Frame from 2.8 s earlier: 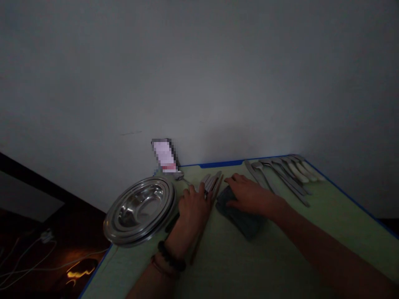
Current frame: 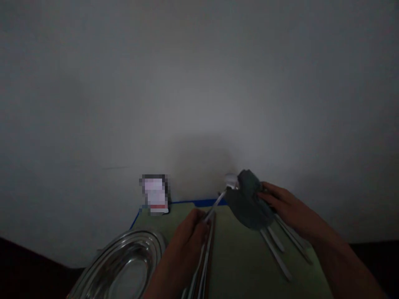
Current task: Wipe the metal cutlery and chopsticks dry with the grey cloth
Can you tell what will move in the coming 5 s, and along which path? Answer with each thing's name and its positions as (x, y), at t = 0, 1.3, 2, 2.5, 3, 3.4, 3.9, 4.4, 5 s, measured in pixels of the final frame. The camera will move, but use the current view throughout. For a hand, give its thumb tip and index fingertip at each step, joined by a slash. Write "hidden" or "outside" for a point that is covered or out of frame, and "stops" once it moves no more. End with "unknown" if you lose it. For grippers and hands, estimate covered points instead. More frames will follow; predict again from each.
long-handled metal spoon: (216, 204) (234, 202) (244, 235) (236, 222) (232, 218) (239, 233) (239, 238) (239, 243) hidden
grey cloth: (249, 201) (271, 182) (255, 210) (251, 205) (247, 201) (244, 194) (251, 201) (257, 217) (277, 212)
left hand: (205, 222)/(209, 228) (218, 225)/(216, 225) (228, 250)/(228, 242) (217, 242)/(213, 232) (217, 232)/(217, 243) (225, 241)/(225, 252) (235, 237)/(240, 259) (215, 233)/(219, 248) (236, 247)/(237, 273)
right hand: (258, 195)/(248, 191) (282, 175)/(266, 175) (258, 200)/(248, 176) unknown

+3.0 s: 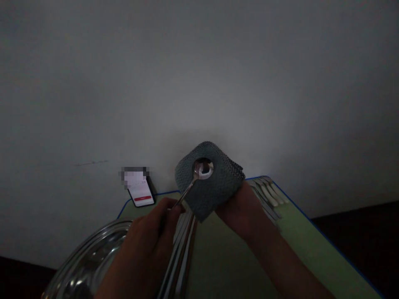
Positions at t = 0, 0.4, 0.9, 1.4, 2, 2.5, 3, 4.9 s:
long-handled metal spoon: (185, 193) (191, 204) (189, 207) (187, 211) hidden hidden hidden (214, 182)
grey cloth: (209, 180) (208, 175) (215, 181) (215, 192) (231, 186) (200, 190) (233, 193) (214, 192)
left hand: (181, 210)/(184, 220) (188, 216)/(191, 226) (198, 212)/(204, 230) (177, 210)/(185, 224) (194, 218)/(197, 241) (186, 210)/(191, 224) unknown
right hand: (219, 167)/(206, 163) (207, 178)/(205, 169) (216, 173)/(208, 171) (214, 190)/(205, 178) (226, 180)/(214, 184) (203, 182)/(196, 176) (230, 185)/(218, 182) (213, 176)/(209, 183)

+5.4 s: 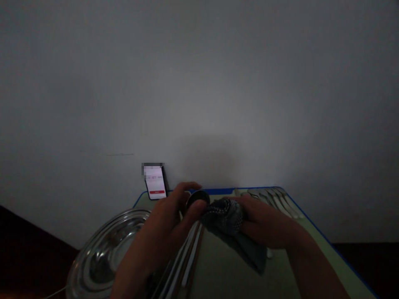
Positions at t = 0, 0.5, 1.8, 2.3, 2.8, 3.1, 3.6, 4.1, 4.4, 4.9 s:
long-handled metal spoon: (209, 205) hidden (225, 228) (229, 229) (232, 230) (221, 221) (224, 235) (218, 203) (217, 218) (213, 220)
grey cloth: (232, 226) (223, 243) (260, 244) (268, 252) (274, 252) (274, 242) (262, 254) (241, 219) (240, 232) (239, 231)
left hand: (200, 200)/(202, 192) (196, 200)/(200, 214) (214, 234)/(220, 222) (216, 229)/(219, 223) (225, 235)/(218, 225) (206, 221)/(203, 207) (216, 259)/(216, 223) (201, 203)/(210, 212) (208, 234)/(212, 200) (203, 233)/(201, 205)
right hand: (233, 223)/(222, 232) (213, 228)/(208, 229) (251, 236)/(235, 238) (258, 242)/(246, 242) (259, 241)/(246, 238) (263, 233)/(242, 229) (247, 247)/(232, 251) (251, 220)/(227, 207) (245, 230)/(227, 226) (243, 229)/(231, 229)

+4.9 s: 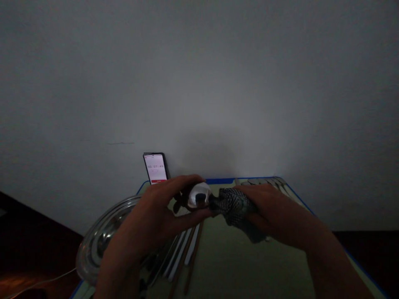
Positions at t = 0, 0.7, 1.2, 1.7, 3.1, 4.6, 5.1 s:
long-handled metal spoon: (214, 200) (205, 196) (210, 205) (200, 196) (217, 196) (209, 206) (209, 199)
grey cloth: (239, 211) (234, 208) (247, 189) (224, 216) (231, 167) (240, 205) (243, 172)
left hand: (205, 211)/(203, 186) (198, 192)/(189, 209) (194, 195)/(186, 209) (192, 190)/(188, 197) (217, 213)/(202, 235) (203, 210)/(193, 230) (224, 193)/(225, 203)
right hand: (243, 208)/(232, 209) (235, 202)/(228, 204) (251, 166)/(242, 172) (230, 213)/(227, 214) (239, 157)/(228, 152) (242, 201)/(226, 200) (250, 160)/(230, 163)

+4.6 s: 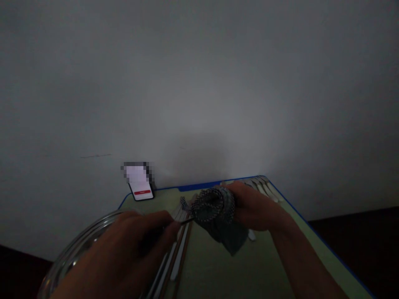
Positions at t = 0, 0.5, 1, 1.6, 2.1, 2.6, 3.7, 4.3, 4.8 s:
long-handled metal spoon: (187, 221) (187, 213) (187, 205) (183, 213) (187, 203) (191, 195) (187, 206) (164, 206) (174, 200)
grey cloth: (218, 216) (220, 181) (216, 192) (212, 204) (213, 186) (217, 183) (205, 191) (201, 189) (211, 228)
left hand: (179, 227)/(169, 250) (201, 205)/(204, 215) (173, 220)/(164, 242) (173, 226)/(165, 251) (194, 204)/(197, 214) (182, 212)/(178, 231) (182, 218)/(191, 206) (172, 200)/(162, 167) (161, 185)/(154, 176)
right hand: (220, 211)/(204, 212) (225, 169)/(208, 172) (216, 192)/(206, 181) (205, 196)/(199, 199) (219, 171)/(202, 175) (212, 170)/(206, 172) (204, 185)/(197, 179) (207, 178)/(200, 173) (201, 214)/(196, 215)

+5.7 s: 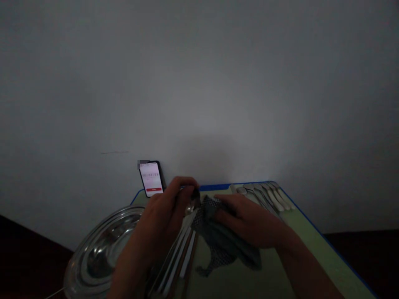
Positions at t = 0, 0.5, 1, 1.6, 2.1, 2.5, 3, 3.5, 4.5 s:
long-handled metal spoon: (196, 202) (196, 202) (197, 202) (201, 210) (202, 211) (213, 207) (214, 196) (215, 214) (215, 204)
grey cloth: (223, 234) (215, 234) (236, 229) (230, 224) (227, 224) (256, 227) (229, 209) (239, 226) (250, 226)
left hand: (189, 189)/(195, 189) (201, 193)/(208, 191) (166, 183)/(174, 179) (210, 224)/(212, 193) (204, 225)/(210, 196) (184, 219)/(186, 191) (199, 204)/(202, 181) (202, 232)/(205, 198) (193, 213)/(196, 186)
right hand: (209, 212)/(211, 223) (205, 206)/(203, 221) (222, 212)/(227, 221) (218, 201)/(221, 211) (211, 207)/(214, 214) (235, 211)/(228, 215) (223, 205)/(223, 206) (227, 214)/(227, 218) (230, 207)/(231, 215)

